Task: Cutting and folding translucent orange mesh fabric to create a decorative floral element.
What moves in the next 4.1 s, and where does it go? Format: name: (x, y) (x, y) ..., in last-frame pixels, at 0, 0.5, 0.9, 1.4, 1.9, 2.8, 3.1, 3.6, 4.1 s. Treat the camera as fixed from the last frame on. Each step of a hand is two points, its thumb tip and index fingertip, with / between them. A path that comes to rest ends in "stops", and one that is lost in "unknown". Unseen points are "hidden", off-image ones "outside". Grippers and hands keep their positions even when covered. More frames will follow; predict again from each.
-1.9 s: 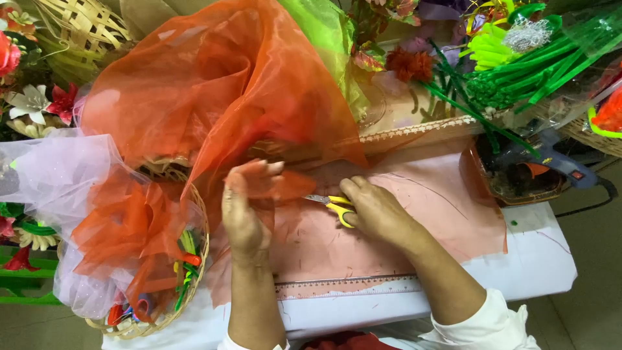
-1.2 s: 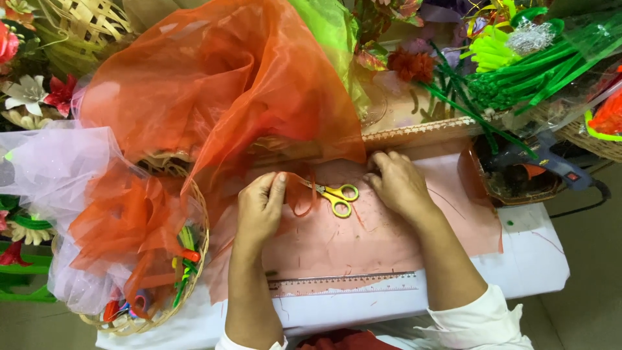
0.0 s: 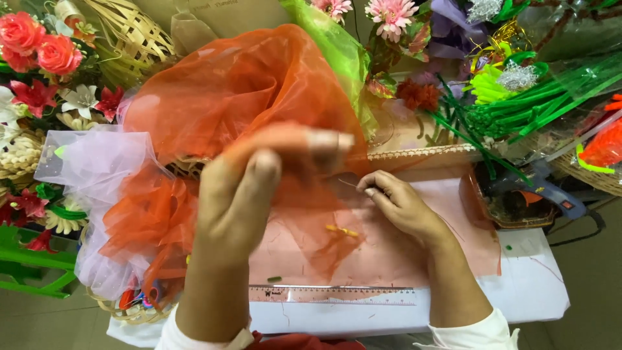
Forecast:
yellow-handled scissors: (338, 230) (312, 213) (335, 215) (368, 206) stops
orange mesh fabric strip: (306, 185) (284, 149) (250, 158) (212, 145) (274, 171) (332, 195) (349, 186) (335, 173) (323, 178)
needle with orange thread: (352, 185) (356, 187) (360, 189) (364, 192) (366, 182) hidden hidden (348, 194) (344, 195)
left hand: (269, 159)/(324, 143) (294, 112)/(320, 111) (224, 113)/(251, 111) (156, 110)/(184, 98) (248, 139)/(279, 130) (348, 205)/(342, 224) (310, 196)/(337, 187) (336, 190)/(345, 164) (324, 192)/(312, 159)
right hand: (370, 190)/(360, 190) (321, 238)/(317, 216) (338, 229)/(337, 212) (375, 209)/(370, 207) (377, 199)/(372, 193) (378, 201)/(373, 200) (377, 200)/(367, 200) (355, 189)/(350, 178) (353, 195)/(337, 191)

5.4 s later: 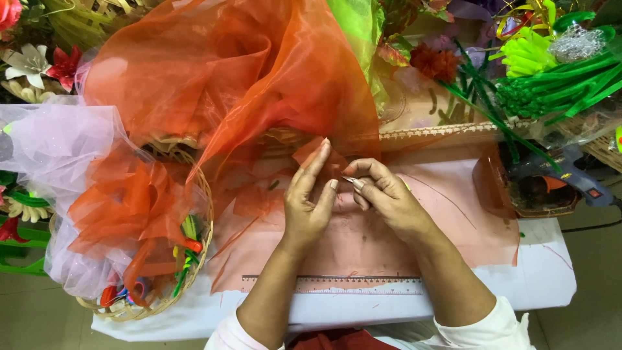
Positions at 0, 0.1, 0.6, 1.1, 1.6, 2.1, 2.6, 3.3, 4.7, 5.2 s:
orange mesh fabric strip: (319, 160) (319, 158) (325, 162) (316, 160) (347, 187) (351, 189) (343, 180) (331, 172) (329, 183) (326, 170)
needle with orange thread: (345, 179) (345, 179) (347, 178) (395, 156) (446, 132) (439, 132) hidden hidden (345, 179) (341, 183)
left hand: (335, 181)/(326, 146) (339, 181)/(332, 150) (343, 180)/(346, 158) (326, 174)/(327, 152) (365, 199)/(379, 205) (374, 212)/(370, 214) (352, 199)/(350, 200) (338, 182)/(336, 187) (340, 179)/(342, 175) (338, 177)/(344, 183)
right hand: (356, 181)/(342, 167) (359, 182)/(348, 168) (355, 179)/(345, 167) (402, 151)/(401, 143) (438, 141)/(442, 132) (426, 145)/(426, 141) (356, 183)/(360, 167) (358, 187)/(346, 179) (350, 189)/(349, 181) (345, 186)/(344, 181)

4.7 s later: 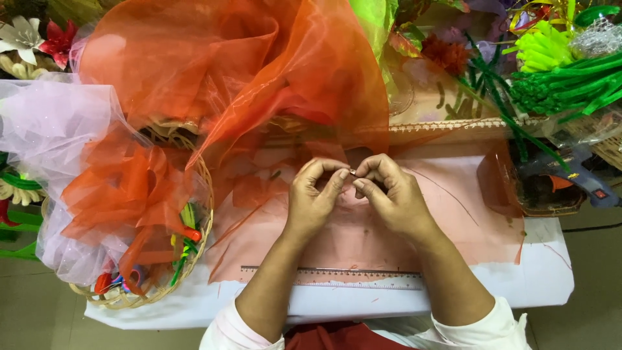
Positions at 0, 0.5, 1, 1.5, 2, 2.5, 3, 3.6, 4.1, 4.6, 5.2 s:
orange mesh fabric strip: (335, 175) (332, 162) (332, 161) (331, 156) (328, 155) (330, 157) (332, 159) (338, 157) (339, 153) (343, 159) (345, 161)
needle with orange thread: (352, 172) (347, 176) (343, 180) (348, 180) (354, 180) (351, 185) (349, 180) (352, 179) (357, 173) (352, 174) (351, 174)
left hand: (346, 171)/(349, 167) (344, 170)/(350, 176) (339, 167)/(346, 176) (338, 163)/(345, 169) (331, 173)/(329, 135) (329, 172)/(329, 135) (335, 175)/(331, 135) (337, 170)/(330, 135) (342, 170)/(353, 151) (338, 169)/(343, 148) (333, 167)/(342, 152)
right hand: (356, 182)/(355, 174) (351, 179)/(350, 174) (348, 178)/(346, 178) (350, 174)/(348, 170) (360, 182)/(352, 183) (354, 185)/(344, 166) (353, 182)/(348, 166) (355, 182)/(347, 171) (363, 172)/(354, 162) (358, 176)/(350, 167) (358, 176)/(348, 167)

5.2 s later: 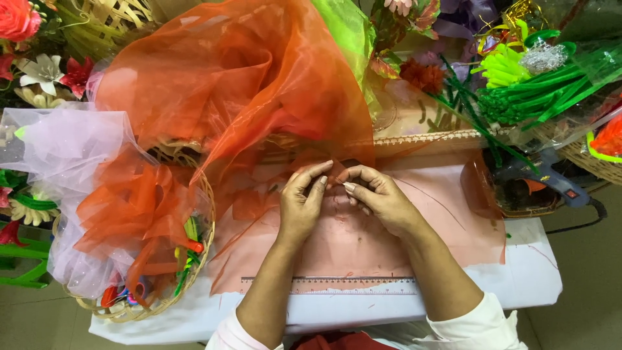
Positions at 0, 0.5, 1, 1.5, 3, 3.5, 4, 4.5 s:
left hand: (324, 178)/(331, 163) (329, 178)/(332, 162) (331, 182)/(332, 161) (327, 180)/(328, 160) (337, 188)/(350, 174) (345, 189)/(355, 178) (336, 184)/(340, 165) (329, 178)/(331, 167)

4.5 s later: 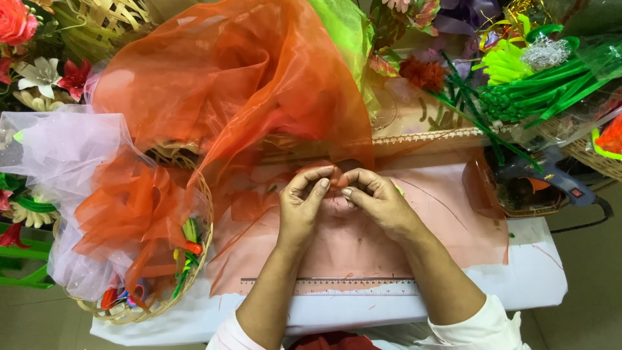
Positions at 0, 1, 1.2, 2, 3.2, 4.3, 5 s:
left hand: (326, 178)/(329, 167) (331, 179)/(330, 168) (331, 180)/(330, 169) (331, 183)/(330, 169) (341, 188)/(352, 176) (340, 191)/(343, 167) (321, 182)/(321, 156)

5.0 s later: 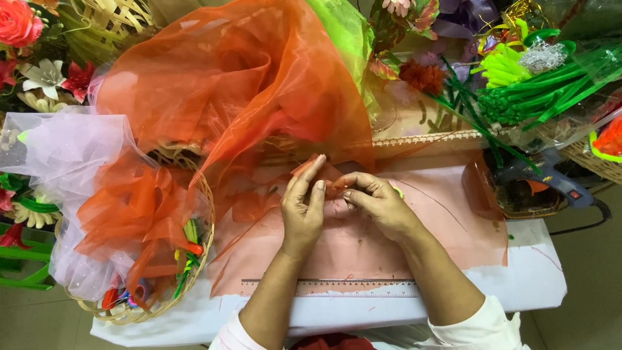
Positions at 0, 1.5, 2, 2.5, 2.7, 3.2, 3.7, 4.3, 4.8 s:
left hand: (322, 183)/(323, 157) (336, 187)/(333, 166) (331, 187)/(328, 166) (335, 189)/(345, 175) (336, 187)/(340, 172) (338, 191)/(353, 180) (334, 188)/(345, 173) (336, 189)/(344, 174) (333, 188)/(322, 162)

